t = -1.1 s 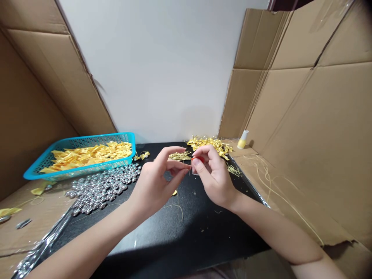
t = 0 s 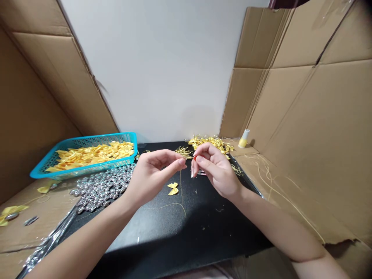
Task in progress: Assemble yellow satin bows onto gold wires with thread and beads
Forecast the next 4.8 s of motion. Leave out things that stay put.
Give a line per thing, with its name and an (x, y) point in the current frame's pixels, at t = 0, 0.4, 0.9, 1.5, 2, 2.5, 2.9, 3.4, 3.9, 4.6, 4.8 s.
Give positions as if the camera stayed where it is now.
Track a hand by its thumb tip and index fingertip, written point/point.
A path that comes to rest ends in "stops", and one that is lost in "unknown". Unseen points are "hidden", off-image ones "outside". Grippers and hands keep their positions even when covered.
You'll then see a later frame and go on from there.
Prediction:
red needle threader: (196, 157) (194, 158) (193, 158) (190, 160) (192, 157) (194, 153) (195, 151) (196, 147) (200, 144) (199, 151) (198, 153)
length of yellow thread: (182, 201) (183, 201) (184, 201) (183, 201) (185, 202) (183, 214) (184, 217) (184, 219) (174, 211) (175, 215) (177, 214)
left hand: (187, 162)/(186, 164) (187, 162)/(187, 164) (188, 164)/(188, 164) (189, 164)/(189, 166) (185, 162)/(190, 160) (187, 167)/(186, 168) (181, 204)/(183, 201) (174, 212)/(176, 217) (172, 185)/(169, 187) (180, 152)/(178, 156) (183, 154)/(182, 152)
right hand: (196, 157)/(197, 158) (195, 158)/(196, 158) (194, 159)/(194, 159) (191, 161)/(193, 161) (192, 158)/(194, 158) (195, 150)/(194, 152) (196, 148)/(196, 150) (197, 146)/(198, 148) (201, 142)/(201, 144) (200, 149)/(200, 151) (199, 151)/(199, 153)

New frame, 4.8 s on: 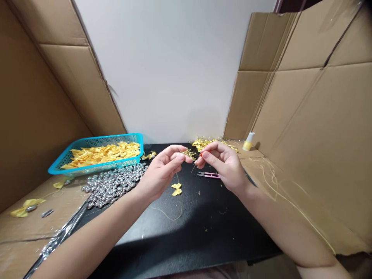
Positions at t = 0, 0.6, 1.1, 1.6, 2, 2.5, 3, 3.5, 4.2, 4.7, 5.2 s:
red needle threader: (201, 154) (198, 155) (197, 156) (196, 158) (195, 159) (194, 159) (193, 160) (198, 157) (201, 165) (201, 163) (202, 161)
sewing needle: (194, 168) (198, 167) (199, 168) (200, 172) (199, 172) (193, 170) (188, 171) (190, 161) stops
left hand: (187, 155)/(186, 153) (191, 159)/(188, 157) (190, 159)/(187, 153) (191, 160)/(188, 154) (193, 163)/(190, 154) (192, 162)/(189, 157) (195, 162)/(190, 156) (189, 160)/(181, 156) (189, 162)/(182, 155) (190, 164)/(191, 151) (188, 166)/(194, 159)
right hand: (202, 152)/(203, 154) (200, 153)/(200, 156) (197, 155)/(199, 157) (196, 156)/(197, 159) (194, 157)/(195, 160) (192, 160)/(194, 161) (192, 161)/(193, 164) (199, 155)/(200, 157) (206, 167)/(200, 171) (207, 166)/(200, 173) (206, 164)/(202, 167)

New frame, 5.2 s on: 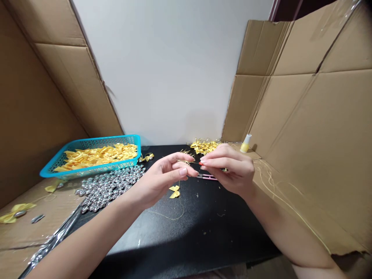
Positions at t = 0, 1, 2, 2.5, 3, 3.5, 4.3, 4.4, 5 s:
red needle threader: (201, 164) (201, 163) (197, 165) (196, 162) (198, 161) (195, 157) (197, 166) (197, 164) (203, 160)
sewing needle: (189, 164) (179, 160) (187, 166) (186, 164) (185, 163) (185, 161) (188, 163) (187, 162) (179, 156)
length of yellow thread: (183, 213) (186, 209) (187, 208) (189, 207) (190, 207) (190, 205) (193, 202) (192, 202) (190, 159)
left hand: (188, 169)/(193, 161) (176, 156)/(180, 166) (188, 166)/(183, 175) (186, 165)/(180, 177) (184, 164)/(179, 176) (185, 160)/(179, 173) (187, 165)/(179, 180) (186, 163)/(178, 178) (179, 156)/(172, 171)
right hand: (205, 166)/(201, 170) (204, 166)/(202, 167) (198, 168)/(195, 169) (197, 164)/(196, 165) (197, 162)/(197, 162) (194, 158)/(194, 158) (194, 169)/(197, 171) (195, 167)/(198, 170) (202, 160)/(203, 164)

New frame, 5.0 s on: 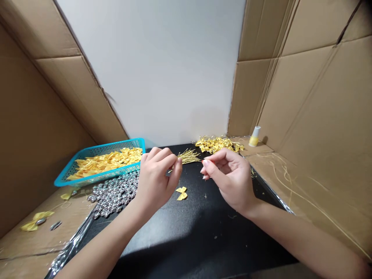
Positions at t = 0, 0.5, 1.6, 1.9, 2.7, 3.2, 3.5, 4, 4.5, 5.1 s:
red needle threader: (204, 162) (232, 135) (306, 177) stops
sewing needle: (180, 158) (189, 163) (202, 183) (198, 180) (159, 141) (156, 123) (157, 115) (168, 120) (163, 112) (160, 103)
length of yellow thread: (192, 161) (205, 152) (109, 227) (96, 229) (197, 166) (186, 171) (176, 165) (178, 159) (176, 160) (176, 155)
left hand: (180, 158)/(174, 175) (188, 167)/(182, 177) (201, 187)/(191, 200) (197, 184)/(188, 198) (160, 144)/(160, 157) (159, 126)/(161, 137) (161, 117)/(166, 129) (169, 121)/(172, 131) (164, 114)/(167, 126) (163, 108)/(166, 119)
right hand: (204, 161)/(206, 165) (229, 137)/(231, 136) (220, 182)/(216, 173) (198, 175)/(198, 181) (237, 191)/(238, 195) (212, 202)/(211, 205) (204, 202)/(204, 205) (177, 170)/(177, 169) (181, 171)/(180, 176) (184, 179)/(185, 183)

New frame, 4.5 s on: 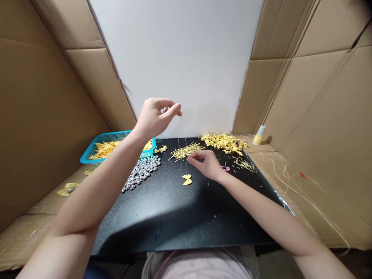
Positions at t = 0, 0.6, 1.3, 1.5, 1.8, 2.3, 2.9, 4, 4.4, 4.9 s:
sewing needle: (178, 104) (177, 96) (182, 83) (179, 81) (157, 78) (163, 87) (173, 103) (122, 103) (108, 101) (127, 106)
length of yellow thread: (186, 147) (186, 143) (188, 140) (186, 140) (176, 140) (170, 152) (181, 159) (148, 138) (142, 137) (148, 134)
left hand: (179, 106)/(180, 117) (180, 100)/(181, 111) (184, 89)/(183, 102) (180, 88)/(180, 100) (162, 85)/(164, 97) unknown
right hand: (188, 159)/(187, 163) (190, 166)/(190, 170) (182, 177)/(182, 175) (185, 177)/(183, 178) (186, 177)/(184, 172) (188, 177)/(187, 176) (179, 143)/(177, 147) (183, 167)/(180, 170) (185, 172)/(181, 176) (190, 163)/(187, 159)

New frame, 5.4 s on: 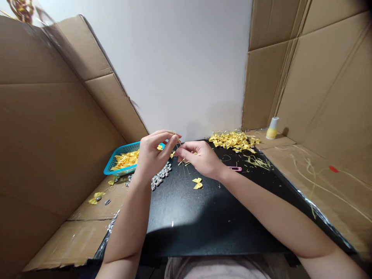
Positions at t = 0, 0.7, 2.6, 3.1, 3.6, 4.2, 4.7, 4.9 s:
sewing needle: (174, 135) (155, 127) (150, 204) (149, 201) (149, 201) hidden hidden hidden
length of yellow thread: (183, 164) (174, 154) (188, 203) (189, 203) (192, 203) (197, 201) (218, 194) (218, 194)
left hand: (178, 137)/(181, 144) (163, 128)/(169, 136) (150, 205)/(143, 210) unknown
right hand: (173, 151)/(176, 160) (189, 175)/(188, 179) (231, 202)/(237, 209) (243, 199)/(244, 196) (219, 200)/(222, 203) (217, 197)/(220, 199) (232, 172)/(233, 165) (226, 179)/(225, 173)

